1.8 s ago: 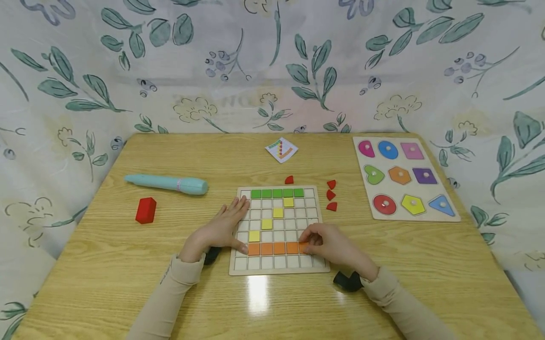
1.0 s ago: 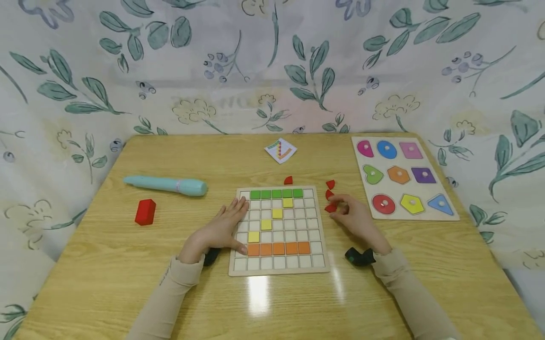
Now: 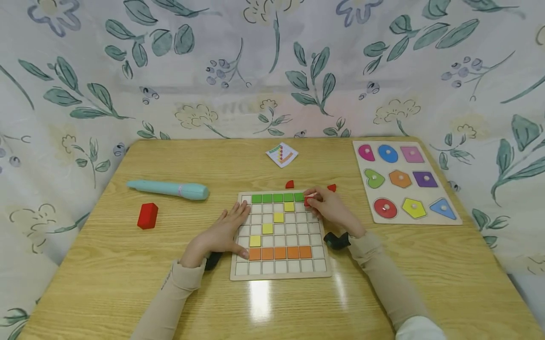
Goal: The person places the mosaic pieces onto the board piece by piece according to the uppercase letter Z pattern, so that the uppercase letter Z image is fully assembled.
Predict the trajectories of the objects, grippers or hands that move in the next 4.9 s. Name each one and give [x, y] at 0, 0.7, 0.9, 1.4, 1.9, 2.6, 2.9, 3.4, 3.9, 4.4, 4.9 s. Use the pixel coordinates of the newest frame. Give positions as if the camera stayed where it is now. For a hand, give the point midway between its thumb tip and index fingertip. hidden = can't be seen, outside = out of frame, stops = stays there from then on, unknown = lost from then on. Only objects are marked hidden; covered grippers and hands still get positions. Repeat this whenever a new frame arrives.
red quarter-circle mosaic piece: [330, 198] [330, 198] [330, 198] [330, 198] [330, 198] [328, 198] [327, 194] [326, 204] [329, 195] [303, 200] [291, 218]
red quarter-circle mosaic piece: [332, 188] [332, 188] [332, 188] [332, 186] [317, 185] stops
right hand: [300, 199] [292, 200] [307, 186] [327, 186] [327, 187] [323, 199] [320, 197] [319, 203] [318, 196] [296, 203] [283, 212]

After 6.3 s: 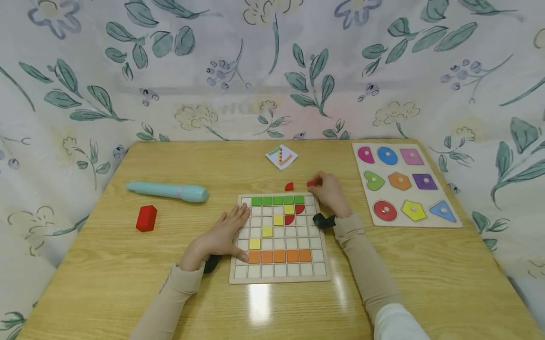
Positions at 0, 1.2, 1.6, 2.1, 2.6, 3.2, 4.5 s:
red quarter-circle mosaic piece: [311, 184] [277, 232] [278, 230] [278, 230] [278, 230] [278, 230] hidden
red quarter-circle mosaic piece: [290, 187] [290, 187] [290, 187] [302, 185] [313, 183] [321, 190] hidden
right hand: [305, 185] [274, 229] [270, 218] [291, 186] [311, 182] [314, 191] unknown

